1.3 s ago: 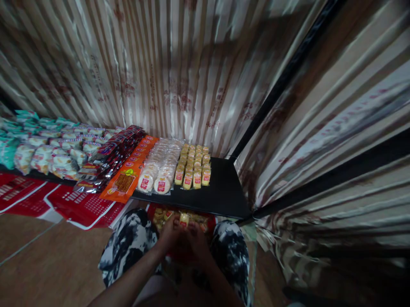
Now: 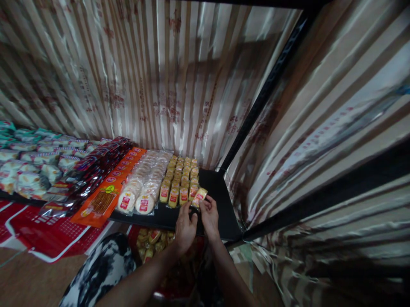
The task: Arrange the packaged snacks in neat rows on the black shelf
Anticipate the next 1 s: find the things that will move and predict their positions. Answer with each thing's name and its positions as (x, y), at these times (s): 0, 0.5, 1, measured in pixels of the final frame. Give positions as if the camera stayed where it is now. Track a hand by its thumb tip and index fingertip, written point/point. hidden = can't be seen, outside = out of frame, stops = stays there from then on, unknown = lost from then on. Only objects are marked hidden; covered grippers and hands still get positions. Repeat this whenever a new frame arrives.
yellow snack packet with red label: (199, 198) (198, 216) (197, 201)
right hand: (200, 201)/(205, 196) (201, 219)/(210, 203) (198, 204)/(200, 200)

